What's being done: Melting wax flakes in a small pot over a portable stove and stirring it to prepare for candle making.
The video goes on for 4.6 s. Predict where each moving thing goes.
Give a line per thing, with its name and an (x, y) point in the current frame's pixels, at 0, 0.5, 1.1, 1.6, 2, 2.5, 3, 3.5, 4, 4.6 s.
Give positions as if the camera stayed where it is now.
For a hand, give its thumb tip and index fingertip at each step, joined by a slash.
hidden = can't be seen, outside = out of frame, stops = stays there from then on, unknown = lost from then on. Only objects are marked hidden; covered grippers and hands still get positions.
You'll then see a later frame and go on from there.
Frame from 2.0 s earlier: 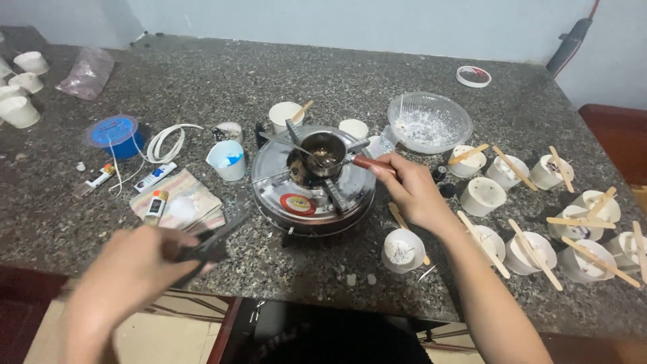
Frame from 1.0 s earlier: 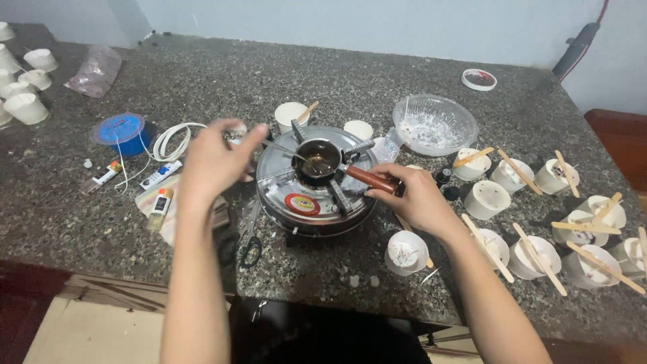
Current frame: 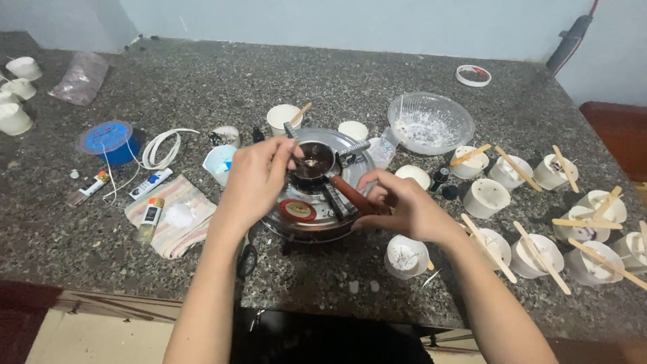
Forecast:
left hand: (290, 139)/(300, 158) (294, 146)/(304, 157) (287, 141)/(300, 158) (289, 140)/(298, 161) (296, 141)/(307, 162) (293, 139)/(303, 163) (289, 139)/(296, 162) (285, 136)/(292, 161) (289, 138)/(296, 164) (275, 132)/(292, 158)
right hand: (362, 226)/(355, 191) (354, 234)/(338, 202) (352, 232)/(337, 193) (352, 234)/(338, 186) (348, 235)/(334, 183) (351, 230)/(337, 190) (350, 235)/(335, 190) (349, 233)/(333, 191) (348, 230)/(330, 199) (349, 230)/(330, 201)

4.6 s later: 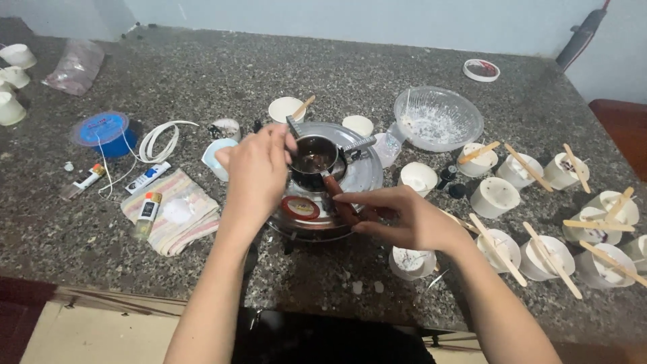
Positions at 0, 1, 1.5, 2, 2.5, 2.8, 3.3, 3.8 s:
metal spoon: (301, 155) (309, 155) (316, 160) (309, 156) stops
left hand: (278, 125)/(294, 154) (291, 135)/(300, 159) (307, 139)/(311, 161) (299, 136)/(304, 158) (297, 137)/(297, 159) (296, 137)/(297, 161) (293, 131)/(293, 160) (291, 133)/(299, 161)

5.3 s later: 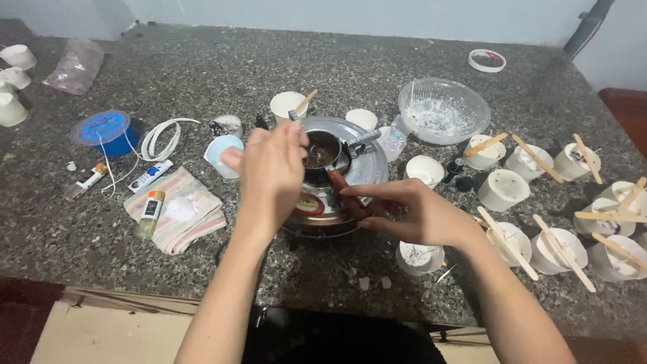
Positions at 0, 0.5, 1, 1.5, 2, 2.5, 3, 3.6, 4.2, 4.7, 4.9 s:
left hand: (292, 125)/(304, 154) (293, 122)/(305, 152) (294, 125)/(298, 151) (295, 130)/(298, 156) (293, 129)/(303, 160) (301, 129)/(309, 159) (290, 128)/(300, 152) (298, 125)/(306, 153) (293, 125)/(302, 156) (300, 128)/(308, 158) (308, 130)/(311, 156)

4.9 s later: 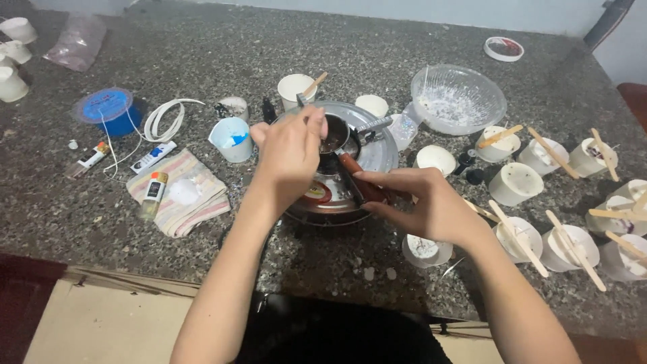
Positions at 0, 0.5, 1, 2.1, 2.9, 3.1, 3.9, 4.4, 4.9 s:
metal spoon: (328, 141) (320, 135) (317, 135) (318, 133) (313, 133) (320, 132) hidden hidden (324, 132)
left hand: (319, 113)/(320, 142) (305, 112)/(312, 140) (302, 106)/(308, 137) (302, 109)/(308, 142) (296, 109)/(303, 139) (303, 109)/(313, 145) (314, 116)/(322, 150) (321, 116)/(326, 145) (314, 113)/(317, 143)

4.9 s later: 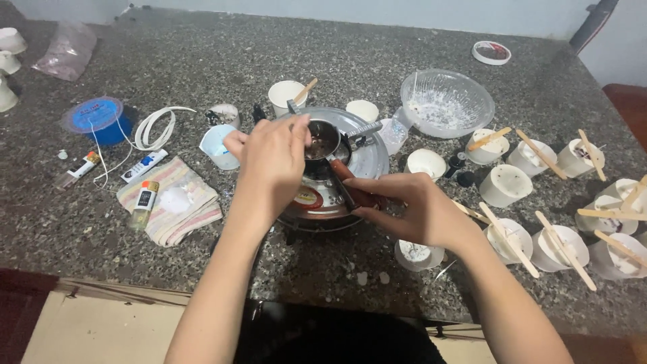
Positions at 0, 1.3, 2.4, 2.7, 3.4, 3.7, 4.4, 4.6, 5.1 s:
small metal pot with wooden handle: (318, 141) (321, 139) (328, 127) (327, 124) (327, 130) (330, 120) stops
metal spoon: (313, 139) (320, 140) (292, 123) (297, 129) (300, 120) (288, 123) (294, 106) (295, 101) (288, 128)
left hand: (302, 120)/(307, 150) (307, 118)/(316, 142) (266, 101)/(285, 116) (256, 108)/(280, 118) (274, 103)/(293, 117) (257, 100)/(280, 119) (241, 93)/(275, 101) (246, 93)/(278, 100) (255, 102)/(281, 122)
right hand: (356, 216)/(343, 184) (364, 207)/(349, 178) (382, 167)/(384, 180) (381, 167)/(380, 180) (381, 167)/(383, 176) (381, 166)/(382, 171) (384, 161)/(383, 174) (385, 160)/(384, 175) (381, 166)/(384, 171)

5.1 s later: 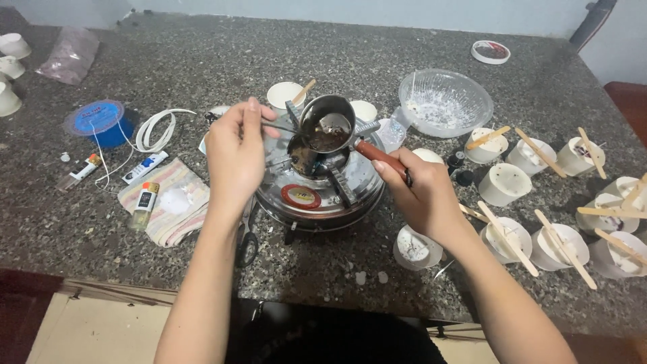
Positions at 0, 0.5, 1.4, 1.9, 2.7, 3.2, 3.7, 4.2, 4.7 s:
metal spoon: (286, 128) (295, 120) (297, 116) (292, 126) (281, 112) (287, 103) (300, 125) (301, 127) (287, 129)
left hand: (253, 103)/(279, 123) (243, 103)/(272, 112) (263, 100)/(288, 117) (255, 102)/(282, 120) (225, 94)/(257, 104) (244, 97)/(273, 108) (267, 99)/(290, 118) (273, 102)/(302, 121) (254, 100)/(278, 121)

